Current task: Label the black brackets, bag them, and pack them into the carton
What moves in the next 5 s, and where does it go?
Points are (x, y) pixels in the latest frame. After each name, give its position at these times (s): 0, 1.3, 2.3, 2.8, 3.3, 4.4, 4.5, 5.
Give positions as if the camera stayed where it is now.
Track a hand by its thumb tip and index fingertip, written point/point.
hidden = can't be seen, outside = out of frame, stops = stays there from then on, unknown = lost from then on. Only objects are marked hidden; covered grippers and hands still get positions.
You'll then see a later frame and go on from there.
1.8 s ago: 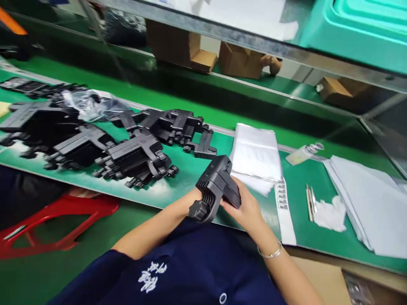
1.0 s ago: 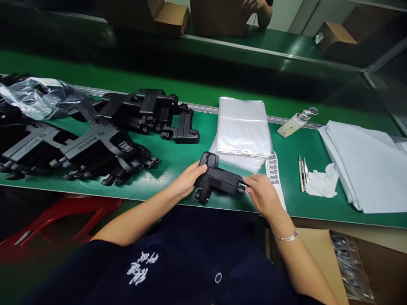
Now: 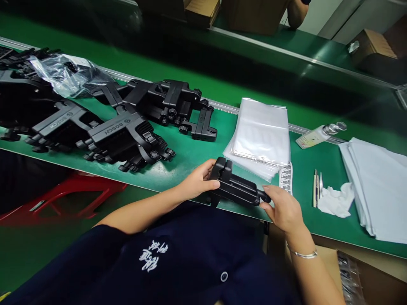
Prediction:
black T-shaped bracket: (234, 186) (235, 176) (215, 162) (241, 175) (241, 184) (221, 179) (218, 176) (213, 171)
white barcode label strip: (286, 180) (286, 180) (286, 180) (286, 180) (286, 180) (286, 180) (286, 180) (293, 196)
left hand: (221, 184)/(223, 167) (216, 161)/(223, 156) (195, 144)/(205, 148) (232, 181)/(234, 149) (239, 174)/(245, 156) (226, 156)/(231, 163) (221, 155)/(221, 155) (213, 155)/(211, 148)
right hand: (258, 202)/(258, 191) (260, 181)/(255, 180) (241, 183)/(231, 183) (257, 172)/(246, 166) unknown

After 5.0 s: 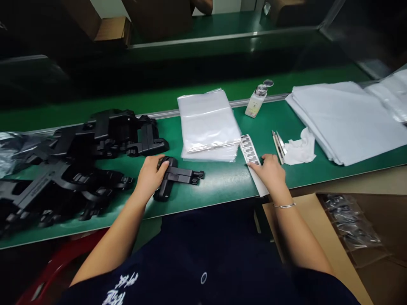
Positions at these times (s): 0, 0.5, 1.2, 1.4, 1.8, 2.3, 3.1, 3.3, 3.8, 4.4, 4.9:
black T-shaped bracket: (176, 176) (176, 175) (176, 175) (176, 175) (190, 176) (183, 176) (181, 177) (181, 177) (181, 177) (178, 179) (187, 177)
small barcode sticker: hidden (254, 162) (270, 165) (250, 165) (204, 175) (193, 178) (193, 179) (193, 179) (193, 179) (191, 179) (195, 178)
left hand: (167, 161)/(166, 156) (236, 172)/(238, 160) (255, 168)/(253, 157) (215, 169)/(220, 160) (178, 171)/(185, 162) (185, 173)/(189, 162) (184, 173)/(189, 162) (184, 173)/(189, 162) (183, 174)/(188, 163) (183, 188)/(190, 182) (186, 187)/(191, 183)
right hand: (252, 162)/(261, 159) (259, 157)/(261, 164) (274, 166)/(269, 166) (260, 164)/(255, 164) (210, 169)/(213, 174) (195, 172)/(200, 177) (195, 172)/(199, 178) (194, 172)/(199, 178) (195, 172)/(199, 178) (194, 173)/(198, 178) (204, 178)/(201, 165)

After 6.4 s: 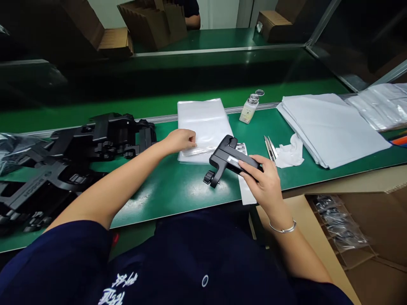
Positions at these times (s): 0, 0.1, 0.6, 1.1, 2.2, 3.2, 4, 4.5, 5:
black T-shaped bracket: (230, 158) (229, 159) (235, 167) (227, 178) (168, 187) (221, 199) (397, 260) (363, 256) (339, 242)
clear plastic bag: (203, 129) (202, 131) (165, 168) (161, 168) (172, 186) (221, 199) (398, 259) (364, 255) (340, 241)
left hand: (195, 143)/(191, 145) (194, 139)/(189, 142) (194, 211)/(196, 195) (184, 181)/(185, 178) (214, 198)/(215, 198) (217, 197)/(224, 160) (235, 199)/(240, 197) (224, 189)/(227, 188) (228, 190)/(230, 188)
right hand: (243, 171)/(236, 164) (243, 170)/(237, 162) (249, 169)/(243, 161) (239, 181)/(238, 171) (180, 185)/(174, 183) (214, 198)/(217, 183) outside (386, 249)/(389, 252) (339, 236)/(343, 237)

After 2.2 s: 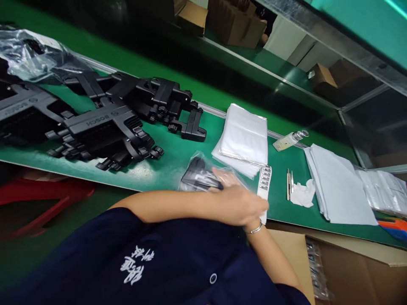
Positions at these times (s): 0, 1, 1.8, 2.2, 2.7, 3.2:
black T-shaped bracket: (202, 176) (264, 213) outside outside (305, 287) (305, 282)
clear plastic bag: (211, 178) (264, 213) outside outside (306, 287) (305, 282)
left hand: (256, 209)/(253, 208) (254, 208)/(283, 182) (256, 214)/(258, 214) (244, 200)/(245, 200) (249, 203)/(249, 201) (254, 205)/(253, 202)
right hand: (214, 180)/(209, 175) (262, 210)/(264, 197) outside outside (308, 282)/(309, 284) (307, 270)/(309, 273)

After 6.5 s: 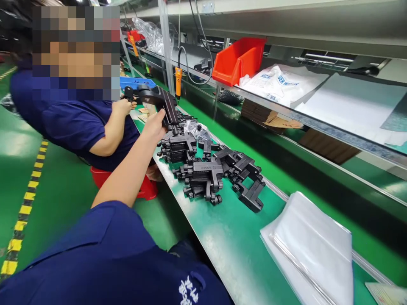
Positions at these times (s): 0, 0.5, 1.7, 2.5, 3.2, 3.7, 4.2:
black T-shaped bracket: (160, 103) (281, 278) (277, 302) (272, 288) (267, 267) (278, 270) (276, 287)
left hand: (168, 110)/(173, 115) (288, 288)/(288, 275) (260, 297)/(273, 290) (269, 283)/(265, 251) (264, 232)/(264, 243) (275, 245)/(273, 235) (286, 259)/(287, 250)

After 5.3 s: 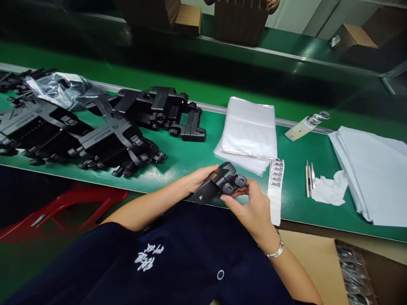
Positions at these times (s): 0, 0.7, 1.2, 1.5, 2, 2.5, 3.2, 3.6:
black T-shaped bracket: (219, 181) (214, 171) (213, 170) (213, 170) (213, 170) (213, 170) (222, 173) (222, 173)
white barcode label strip: (275, 189) (275, 191) (282, 202) (280, 205) (270, 203) (269, 185) stops
small barcode sticker: hidden hidden (280, 184) (278, 187) (278, 189) (275, 184) (228, 176) (227, 176)
left hand: (219, 166)/(224, 176) (210, 163)/(206, 147) (282, 190)/(283, 181) (281, 190)/(280, 187) (277, 189)/(278, 187) (220, 163)/(226, 156) (217, 167)/(221, 156) (218, 167)/(221, 156)
right hand: (222, 195)/(234, 184) (274, 187)/(279, 190) (288, 190)/(284, 193) (286, 191)/(282, 190) (284, 194)/(280, 194) (272, 192)/(273, 183) (232, 171)/(235, 177) (232, 170)/(234, 177)

